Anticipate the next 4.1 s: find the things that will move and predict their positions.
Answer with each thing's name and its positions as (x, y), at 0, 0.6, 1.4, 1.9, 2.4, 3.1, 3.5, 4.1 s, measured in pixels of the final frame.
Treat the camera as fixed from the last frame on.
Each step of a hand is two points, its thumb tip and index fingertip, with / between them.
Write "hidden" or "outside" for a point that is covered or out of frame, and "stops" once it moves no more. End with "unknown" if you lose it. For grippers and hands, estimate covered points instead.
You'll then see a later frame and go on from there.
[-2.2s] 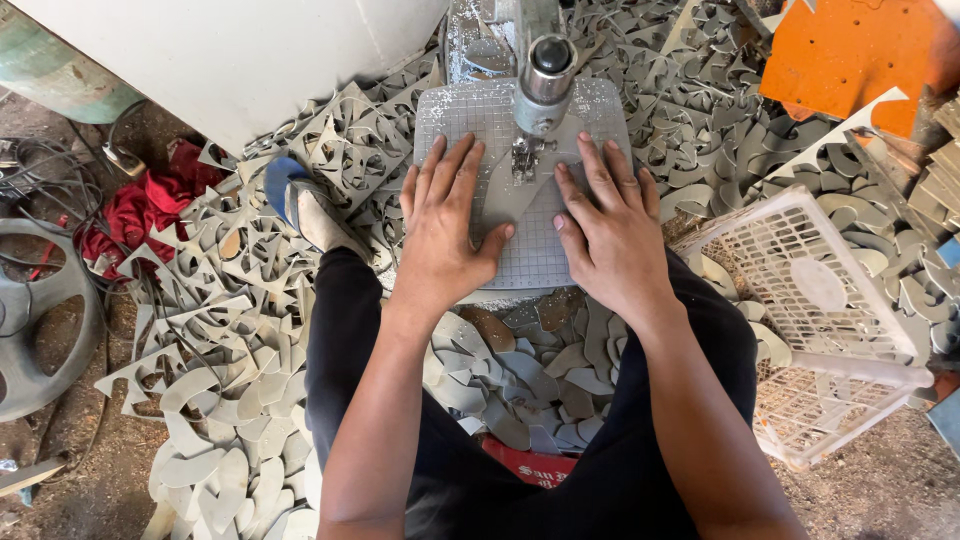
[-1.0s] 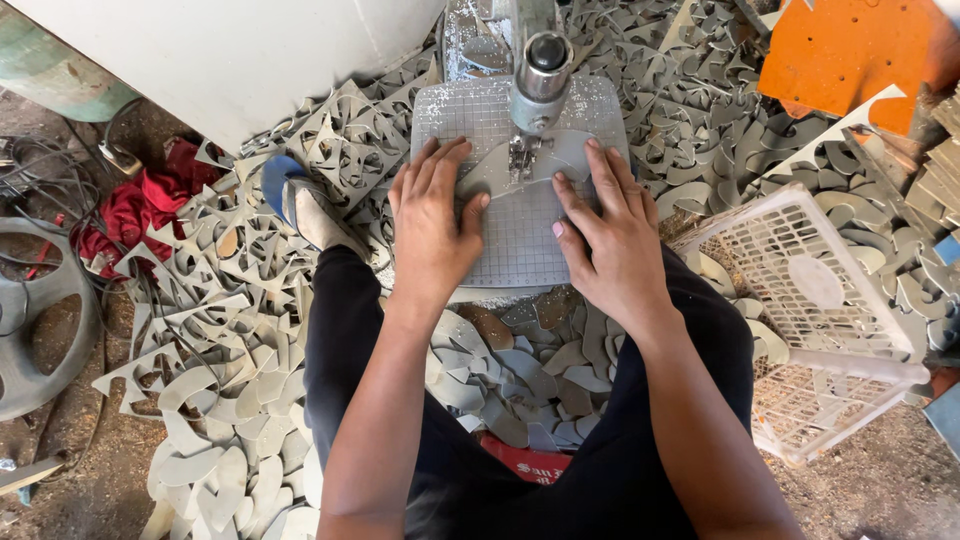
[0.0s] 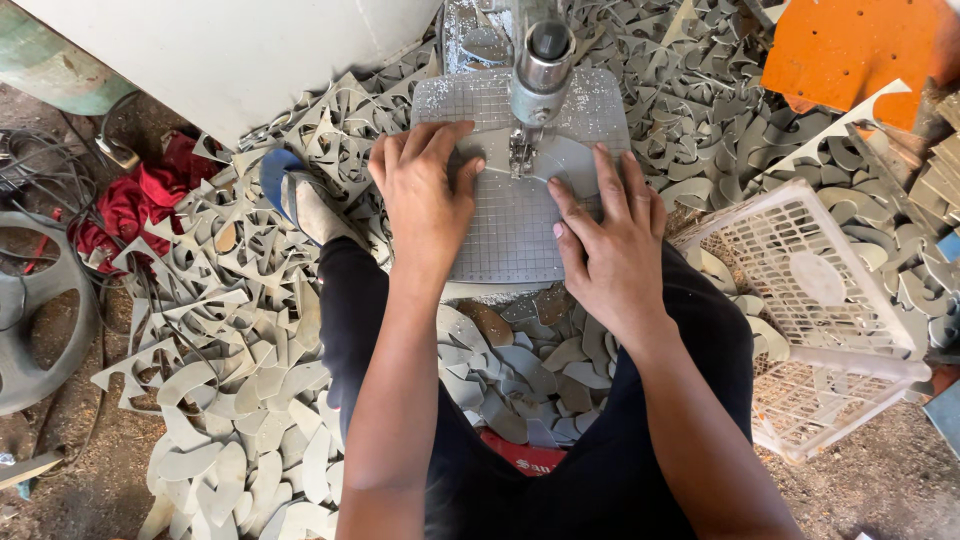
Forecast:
grey curved sheet piece: (528, 153) (544, 140) (475, 99) (442, 147) (460, 259) hidden hidden hidden
left hand: (477, 165)/(468, 126) (482, 145)/(476, 117) (478, 162)/(475, 123) (492, 236)/(488, 200) (528, 333)/(512, 314) (584, 424)/(564, 412) (480, 325)/(488, 289) (499, 328)/(495, 315)
right hand: (563, 230)/(553, 188) (553, 216)/(560, 164) (616, 218)/(651, 168) (615, 214)/(638, 174) (528, 313)/(509, 269) (779, 304)/(806, 274) (587, 201)/(613, 151) (590, 201)/(614, 150)

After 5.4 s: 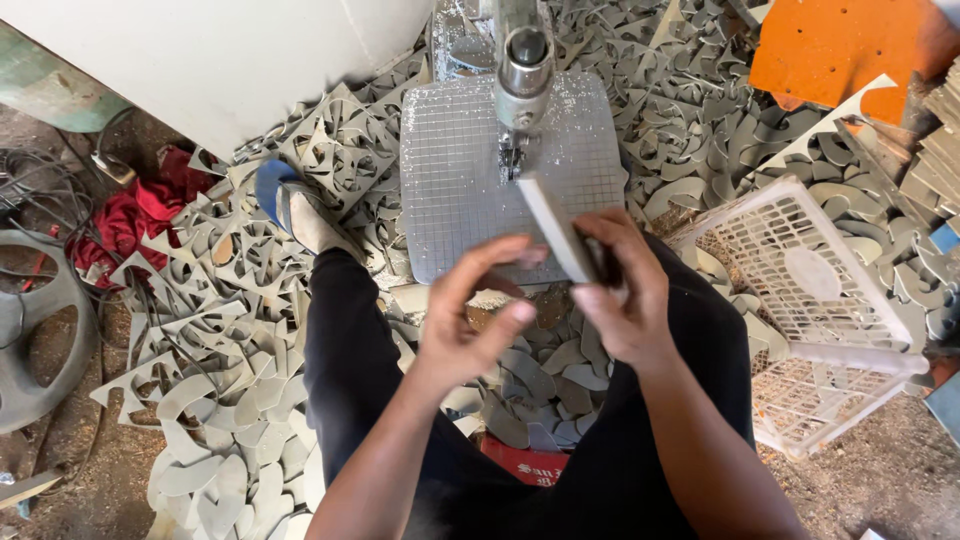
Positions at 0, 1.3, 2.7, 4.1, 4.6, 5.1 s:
grey curved sheet piece: (561, 231) (529, 221) (525, 214) (515, 203) (512, 199) (511, 195)
left hand: (541, 309)/(532, 237) (524, 251)/(481, 199) (520, 237)/(481, 189) (526, 222)/(475, 157) (520, 217)/(475, 147) (508, 211)/(481, 132)
right hand: (574, 291)/(573, 225) (566, 267)/(573, 232) (567, 246)/(567, 226) (542, 243)/(552, 225) (535, 238)/(546, 224) (520, 233)/(537, 229)

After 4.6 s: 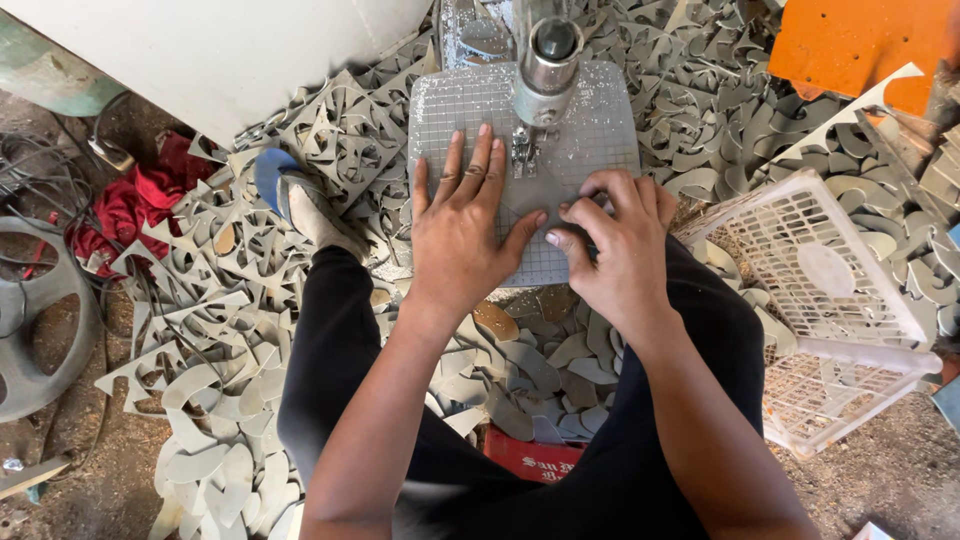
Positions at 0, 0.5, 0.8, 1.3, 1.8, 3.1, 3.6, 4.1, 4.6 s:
left hand: (539, 216)/(494, 142) (526, 209)/(499, 127) (525, 204)/(499, 124) (519, 197)/(493, 138) (527, 205)/(500, 145) (522, 204)/(500, 149) (523, 206)/(503, 142) (514, 195)/(511, 138) (508, 190)/(499, 162)
right hand: (554, 238)/(566, 223) (538, 232)/(556, 228) (534, 228)/(554, 228) (531, 221)/(554, 226) (555, 249)/(590, 217) (530, 231)/(563, 226) (528, 262)/(560, 212) (516, 259)/(571, 146) (495, 253)/(561, 152)

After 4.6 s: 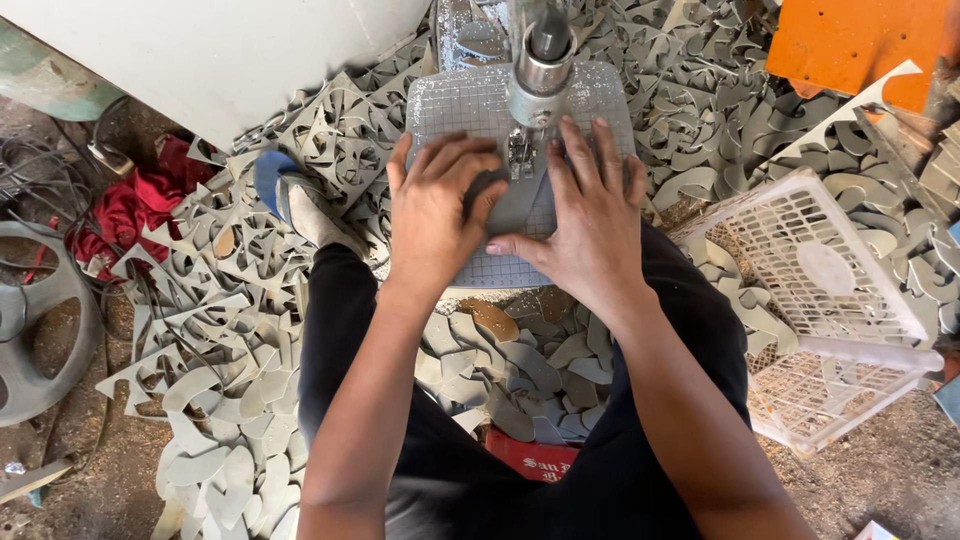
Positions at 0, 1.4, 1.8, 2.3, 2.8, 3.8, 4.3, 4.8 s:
grey curved sheet piece: (516, 192) (519, 178) (518, 165) (520, 156) (528, 132) (598, 298) hidden hidden
left hand: (504, 191)/(496, 163) (507, 201)/(499, 149) (502, 190)/(492, 147) (500, 175)/(489, 142) (500, 155)/(490, 126) (546, 350)/(539, 310) (561, 389)/(556, 368) (556, 348)/(557, 338)
right hand: (493, 254)/(558, 152) (526, 241)/(562, 159) (531, 239)/(564, 161) (535, 243)/(562, 173) (533, 233)/(560, 161) (666, 288)/(652, 273) (787, 291)/(822, 260) (591, 258)/(604, 216)

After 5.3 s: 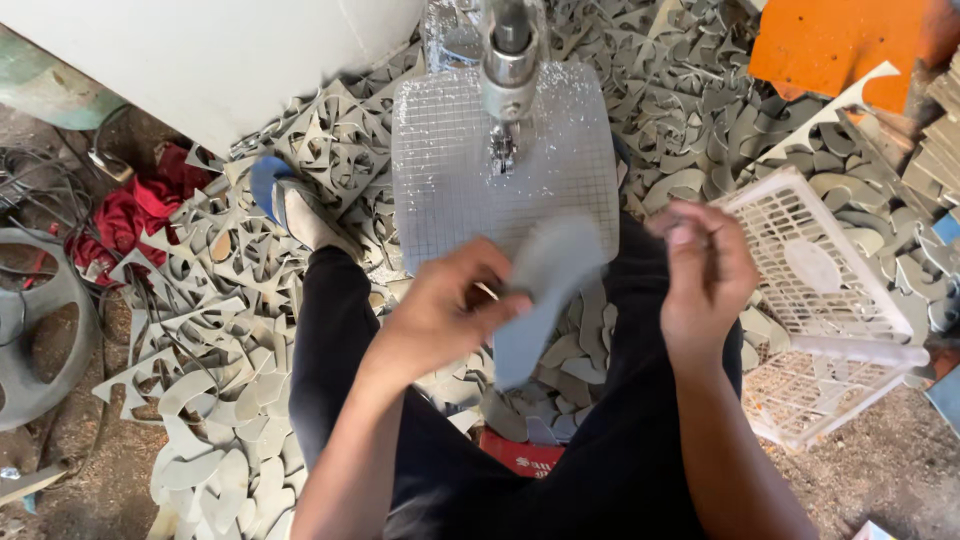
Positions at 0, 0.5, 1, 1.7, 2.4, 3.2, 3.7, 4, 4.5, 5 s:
grey curved sheet piece: (543, 288) (496, 229) (529, 222) (526, 205) (520, 203) (512, 196) (507, 192) (505, 188) stops
left hand: (524, 308)/(511, 289) (491, 247)/(486, 255) (500, 243)/(481, 208) (509, 228)/(479, 193) (517, 230)/(476, 183) (528, 224)/(470, 158) (523, 219)/(471, 148) (518, 217)/(473, 142) (515, 212)/(472, 131) (507, 204)/(477, 125)
right hand: (674, 226)/(670, 204) (518, 298)/(515, 225) (571, 276)/(554, 220) (564, 239)/(551, 201) (553, 239)/(554, 207) (535, 236)/(543, 209) (526, 233)/(539, 209) (520, 231)/(535, 204) (515, 227)/(532, 200) (510, 221)/(531, 199)

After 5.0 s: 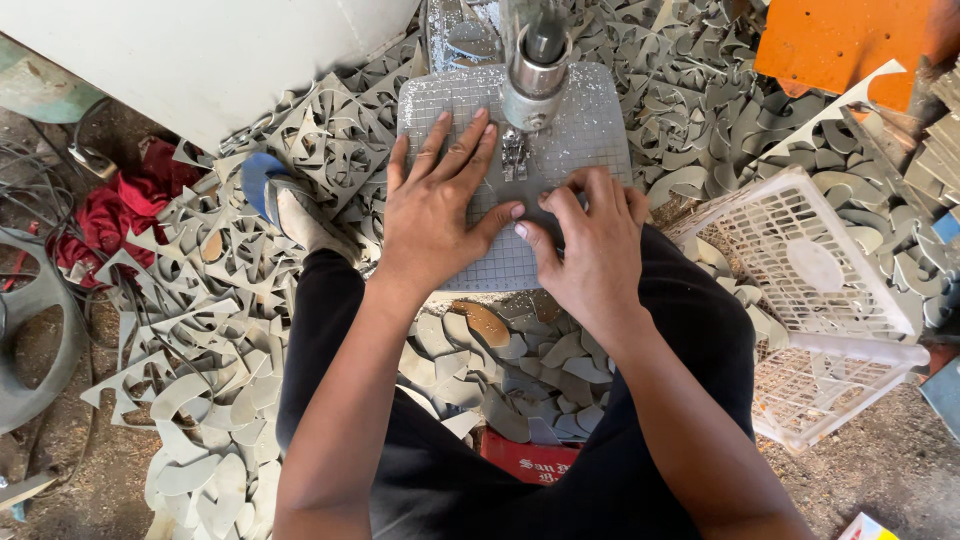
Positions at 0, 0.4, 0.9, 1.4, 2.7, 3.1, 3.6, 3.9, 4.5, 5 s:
grey curved sheet piece: (516, 189) (514, 184) (515, 179) (523, 201) (519, 201) (514, 197) (515, 197) (512, 192) (507, 174) (509, 163)
left hand: (521, 212)/(490, 130) (509, 205)/(493, 120) (508, 194)/(499, 114) (538, 245)/(487, 140) (502, 216)/(499, 133) (493, 201)/(498, 136) (526, 239)/(495, 172) (518, 222)/(496, 164) (504, 207)/(484, 149) (500, 197)/(480, 147)
right hand: (523, 230)/(546, 208) (514, 225)/(542, 213) (507, 217)/(537, 209) (533, 268)/(551, 203) (488, 262)/(552, 153) (480, 250)/(549, 161) (546, 223)/(556, 167) (552, 221)/(557, 170) stops

